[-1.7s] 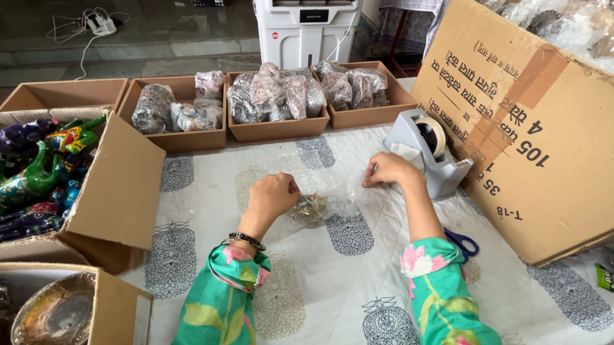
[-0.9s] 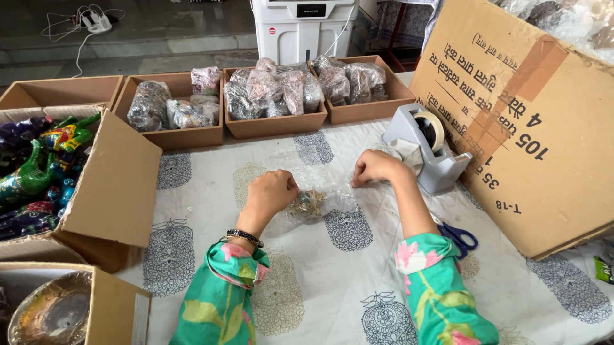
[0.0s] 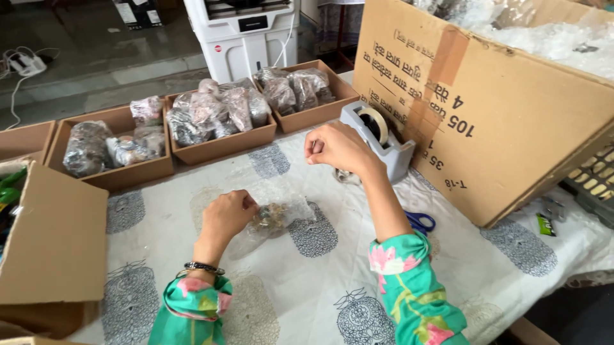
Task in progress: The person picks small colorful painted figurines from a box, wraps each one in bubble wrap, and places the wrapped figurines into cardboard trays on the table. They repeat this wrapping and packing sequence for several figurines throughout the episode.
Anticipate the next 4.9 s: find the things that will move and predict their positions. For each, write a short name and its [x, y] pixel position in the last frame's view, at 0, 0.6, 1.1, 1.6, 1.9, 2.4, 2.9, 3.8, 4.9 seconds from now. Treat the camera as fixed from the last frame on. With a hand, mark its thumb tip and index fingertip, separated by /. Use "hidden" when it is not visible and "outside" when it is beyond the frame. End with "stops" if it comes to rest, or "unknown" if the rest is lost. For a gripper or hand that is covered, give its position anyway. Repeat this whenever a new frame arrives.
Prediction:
clear bubble wrap sheet: [275, 214] [277, 214] [277, 215] [277, 214] [277, 215] [271, 211] [272, 215] [272, 212] [254, 222]
left hand: [257, 207]/[252, 207] [257, 206]/[252, 207] [257, 207]/[252, 206] [258, 207]/[253, 206] [257, 207]/[252, 206] [255, 204]/[251, 203] [264, 206]/[258, 205] [257, 194]/[253, 195] [306, 256]/[301, 238]
right hand: [311, 163]/[312, 156] [330, 125]/[329, 122] [378, 105]/[380, 95] [404, 106]/[404, 89] [341, 107]/[342, 96] [285, 206]/[285, 197] [278, 207]/[280, 198] [270, 191]/[275, 189] [281, 199]/[282, 191]

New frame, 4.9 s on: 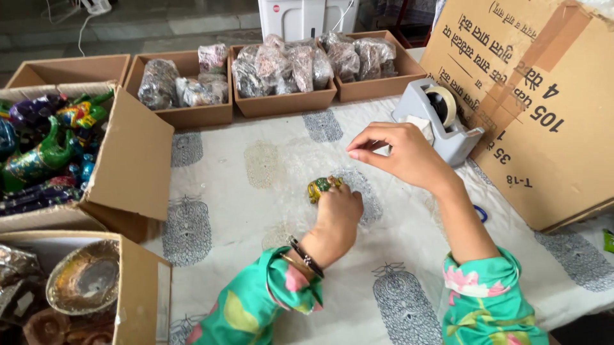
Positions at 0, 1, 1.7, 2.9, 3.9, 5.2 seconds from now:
small green and yellow painted figurine: [323, 189] [327, 192] [327, 192] [327, 192] [332, 193] [340, 191]
clear bubble wrap sheet: [321, 177] [332, 187] [328, 190] [330, 190] [344, 191] [348, 188]
left hand: [351, 224]/[348, 207] [331, 177]/[326, 173] [327, 176]/[323, 173] [326, 174]/[325, 171] [326, 195]/[326, 183] [336, 193]/[324, 189]
right hand: [353, 159]/[354, 152] [361, 176]/[357, 170] [340, 191]/[347, 184] [347, 186]/[340, 185] [396, 163]/[395, 158] outside/[613, 192]

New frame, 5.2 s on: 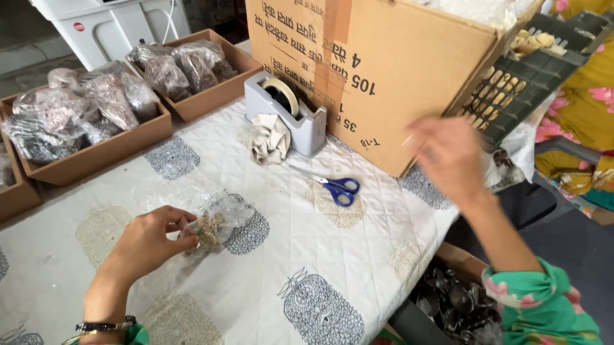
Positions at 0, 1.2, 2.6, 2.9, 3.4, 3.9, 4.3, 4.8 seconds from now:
small green and yellow painted figurine: [203, 233] [202, 238] [206, 237] [207, 235] [193, 226] [191, 234] [185, 231] [177, 227]
clear bubble wrap sheet: [211, 225] [213, 233] [218, 228] [221, 229] [192, 227] [191, 228] [175, 219] [189, 206]
left hand: [199, 238]/[184, 240] [195, 245]/[191, 231] [196, 242]/[192, 224] [194, 242]/[192, 227] [184, 235]/[181, 218] [169, 237]/[170, 207] [187, 249]/[192, 233] [172, 240]/[172, 224]
right hand: [419, 145]/[413, 141] [455, 29]/[443, 18] outside outside [184, 253]/[170, 219] [189, 220]/[193, 214] [192, 212]/[192, 209] [195, 170]/[201, 179]

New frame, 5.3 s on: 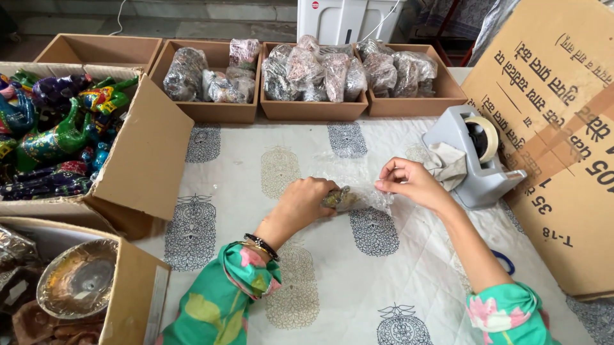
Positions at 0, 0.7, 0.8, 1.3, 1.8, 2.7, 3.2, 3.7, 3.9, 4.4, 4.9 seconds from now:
clear bubble wrap sheet: [352, 192] [337, 193] [335, 193] [330, 197] [327, 197] [335, 194] [335, 198] [326, 195] [326, 194] [331, 194] [335, 195]
left hand: [335, 216]/[334, 192] [334, 211]/[329, 172] [334, 210]/[327, 169] [313, 208]/[320, 170] [302, 205]/[301, 172] [326, 222]/[331, 175] [331, 209]/[324, 174] [322, 177]/[311, 158] [326, 176]/[321, 173] [329, 181]/[330, 169] [334, 187]/[332, 146]
right hand: [379, 185]/[382, 177] [340, 201]/[346, 177] [340, 201]/[344, 181] [341, 196]/[341, 182] [341, 194]/[342, 180] [349, 201]/[341, 185] [345, 212]/[339, 186] [344, 214]/[338, 188] [345, 215]/[338, 189] [344, 213]/[338, 187] [344, 209]/[342, 185]

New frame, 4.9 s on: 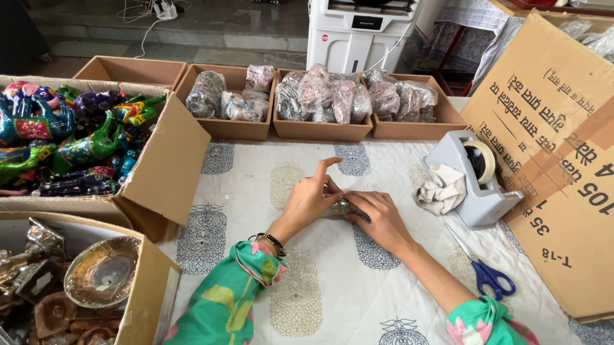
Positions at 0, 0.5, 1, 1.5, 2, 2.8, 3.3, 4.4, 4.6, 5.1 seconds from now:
small green and yellow painted figurine: [340, 207] [348, 204] [343, 203] [343, 195] [345, 200] [347, 202] [351, 202] [356, 198] stops
clear bubble wrap sheet: [340, 204] [351, 202] [346, 199] [345, 190] [347, 193] [350, 196] [353, 199] [367, 197] stops
left hand: [339, 197]/[338, 159] [342, 210]/[347, 181] [336, 208]/[342, 194] [342, 200]/[342, 188] [343, 199]/[341, 195] [340, 211]/[339, 197] [343, 211]/[343, 197] [343, 212]/[348, 201] stops
right hand: [348, 218]/[347, 196] [352, 215]/[359, 182] [352, 213]/[350, 199] [353, 211]/[350, 193] [353, 211]/[349, 195] [351, 210]/[351, 192] [355, 209]/[354, 190] [503, 180]/[511, 186] [505, 183]/[514, 178] [508, 185]/[520, 177]

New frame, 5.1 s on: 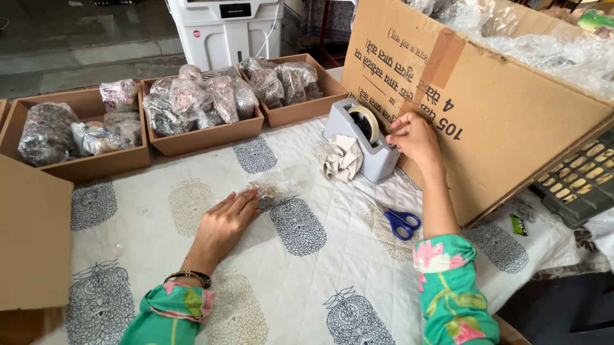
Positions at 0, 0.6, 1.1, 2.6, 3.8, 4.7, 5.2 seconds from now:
clear bubble wrap sheet: [274, 191] [274, 191] [274, 191] [275, 188] [263, 186] stops
right hand: [388, 138]/[394, 128] [389, 131]/[398, 122] [393, 146]/[398, 117] [406, 154]/[408, 120] [273, 178]/[272, 158] [268, 178]/[264, 165] [265, 185]/[265, 173]

